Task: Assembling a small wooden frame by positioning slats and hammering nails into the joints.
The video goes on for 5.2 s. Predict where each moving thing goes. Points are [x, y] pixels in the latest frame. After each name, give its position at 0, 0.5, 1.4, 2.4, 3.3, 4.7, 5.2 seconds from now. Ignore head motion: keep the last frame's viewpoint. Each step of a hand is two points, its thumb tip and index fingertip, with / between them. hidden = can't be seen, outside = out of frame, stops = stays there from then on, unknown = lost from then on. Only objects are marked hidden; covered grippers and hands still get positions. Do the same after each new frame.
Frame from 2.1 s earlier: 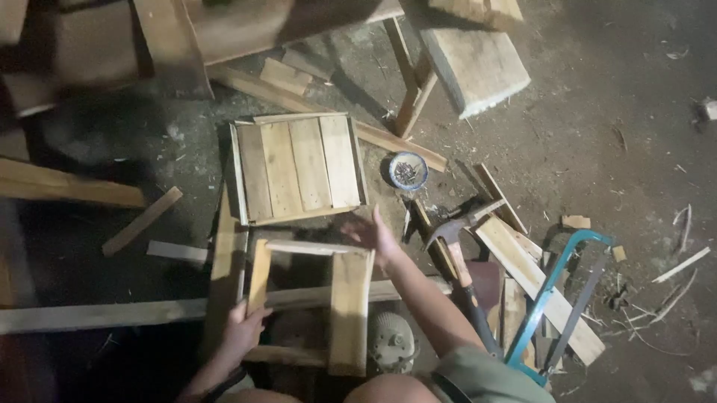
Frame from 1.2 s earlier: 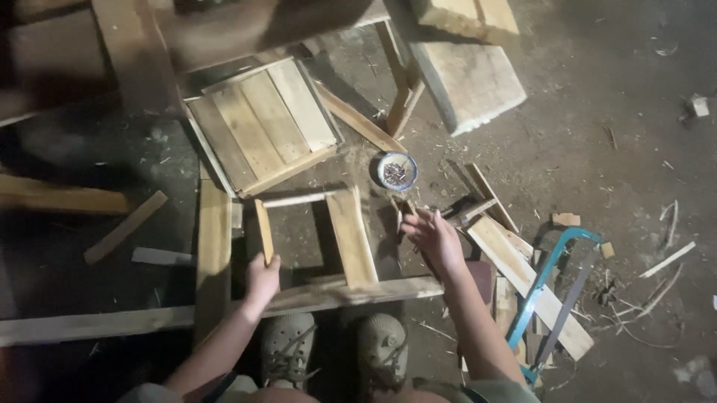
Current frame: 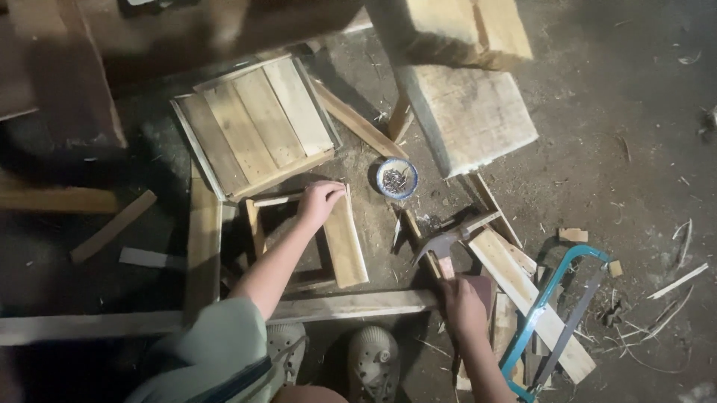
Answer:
claw hammer: [450, 280] [444, 277] [453, 282] [359, 225] [327, 219] [343, 218] [375, 224]
left hand: [342, 193]/[343, 189] [342, 193]/[342, 190] [361, 261]/[347, 216] [355, 283]/[343, 248] [353, 287]/[350, 250] stops
right hand: [444, 287]/[452, 287] [448, 285]/[454, 285] [448, 284]/[454, 282] [392, 236]/[395, 238] [380, 230]/[386, 239] [371, 225]/[382, 232] [399, 230]/[402, 237]

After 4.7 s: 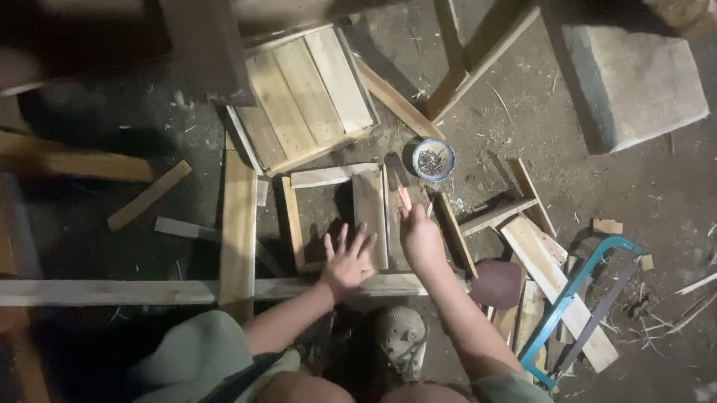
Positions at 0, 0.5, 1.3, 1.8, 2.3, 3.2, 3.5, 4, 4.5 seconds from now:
claw hammer: [406, 204] [434, 214] [412, 250] [412, 250] [425, 246] [409, 205] [398, 206] [403, 194] [420, 214]
left hand: [371, 270]/[374, 236] [377, 272]/[376, 236] [328, 195]/[332, 174] [325, 180]/[330, 174] [320, 181]/[328, 176] [363, 184]/[360, 164] [368, 186]/[361, 168] [368, 188]/[360, 168] [335, 184]/[341, 170]
right hand: [401, 212]/[411, 220] [430, 218]/[431, 226] [381, 265]/[404, 259] [376, 269]/[399, 257] [389, 259]/[410, 253] [403, 214]/[405, 217] [394, 212]/[399, 214] [400, 207]/[406, 212] [416, 218]/[416, 227]

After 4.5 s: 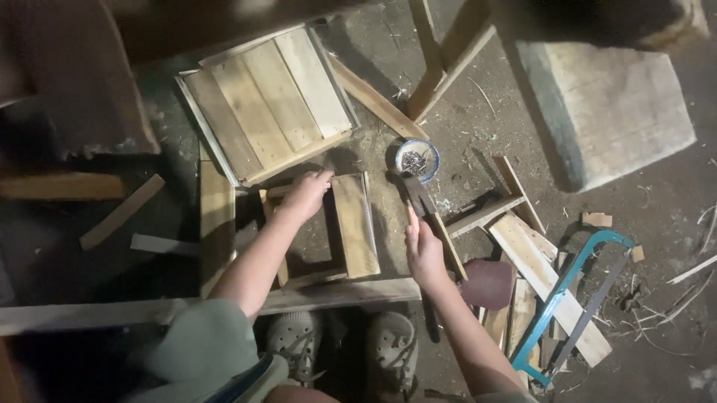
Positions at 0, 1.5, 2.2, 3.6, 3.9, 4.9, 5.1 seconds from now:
claw hammer: [413, 222] [398, 225] [434, 235] [439, 244] [432, 242] [378, 222] [381, 222]
left hand: [324, 190]/[330, 175] [325, 190]/[333, 181] [364, 182]/[365, 173] [361, 185]/[362, 183] [362, 184]/[363, 183] [344, 205]/[334, 186] [338, 206]/[330, 187]
right hand: [409, 226]/[410, 235] [385, 219]/[384, 228] [427, 232]/[418, 231] [432, 240]/[424, 245] [423, 245]/[420, 253] [372, 231]/[381, 232] [377, 230]/[385, 233]

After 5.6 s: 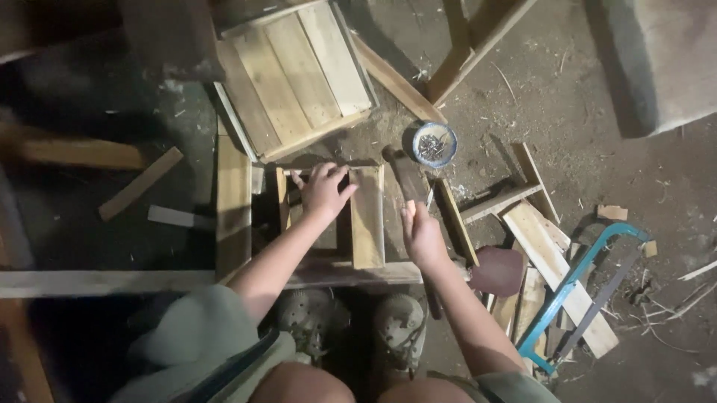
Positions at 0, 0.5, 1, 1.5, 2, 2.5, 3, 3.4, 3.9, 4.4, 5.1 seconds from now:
claw hammer: [410, 204] [435, 221] [445, 241] [442, 251] [418, 216] [411, 206] [409, 204] [434, 197] [451, 227] [447, 230] [445, 243]
left hand: [356, 188]/[349, 169] [356, 196]/[340, 197] [359, 202]/[356, 203] [361, 212]/[351, 202] [364, 216]/[350, 205] [361, 216]/[354, 209] [368, 215]/[355, 204] [366, 215]/[354, 207] [359, 212]/[354, 205] [357, 215]/[350, 206] [361, 232]/[356, 230]
right hand: [403, 212]/[410, 220] [429, 225]/[425, 239] [437, 245]/[437, 258] [436, 254]/[436, 264] [411, 220]/[418, 231] [403, 207]/[410, 217] [402, 209]/[407, 213] [428, 206]/[427, 215] [445, 230]/[439, 241] [443, 233]/[437, 246] [438, 249]/[434, 261]

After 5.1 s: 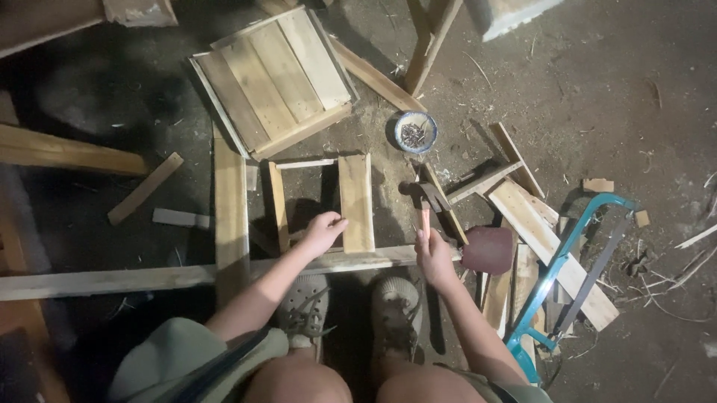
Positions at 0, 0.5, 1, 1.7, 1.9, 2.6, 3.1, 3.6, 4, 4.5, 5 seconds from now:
claw hammer: [426, 226] [426, 229] [425, 231] [424, 231] [424, 231] [426, 232] [420, 241] [418, 276] [428, 281] [432, 281] [435, 282]
left hand: [347, 222]/[343, 222] [347, 225]/[339, 218] [330, 219]/[329, 211] [345, 226]/[341, 217] [340, 227]/[337, 219] [339, 220]/[335, 214] [320, 214]/[320, 209] [379, 148]/[379, 149] [398, 137]/[399, 133] [400, 127]/[395, 128] [405, 121]/[407, 106]
right hand: [419, 231]/[417, 245] [421, 233]/[418, 247] [418, 236]/[417, 250] [417, 238]/[415, 250] [417, 238]/[415, 250] [419, 239]/[415, 250] [415, 249]/[415, 248] [408, 282]/[411, 278] [419, 292]/[422, 283] stops

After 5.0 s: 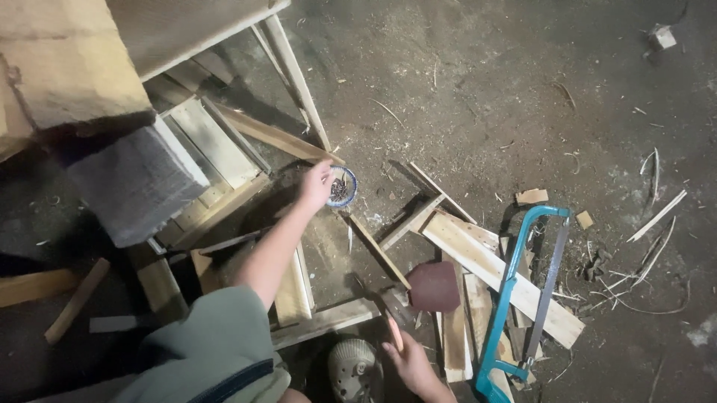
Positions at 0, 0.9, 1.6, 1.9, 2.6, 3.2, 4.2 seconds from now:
claw hammer: [397, 336] [397, 334] [400, 333] [400, 334] [401, 335] [419, 327] [420, 326]
left hand: [331, 178]/[331, 162] [330, 190]/[338, 183] [332, 181]/[338, 174] [336, 178]/[339, 174] [338, 196]/[343, 177] [338, 185]/[345, 175] [336, 179]/[341, 165]
right hand: [386, 348]/[389, 338] [388, 346]/[391, 336] [389, 346]/[391, 337] [389, 346]/[392, 335] [390, 347]/[393, 335] [405, 336]/[410, 323] [405, 336]/[413, 317]

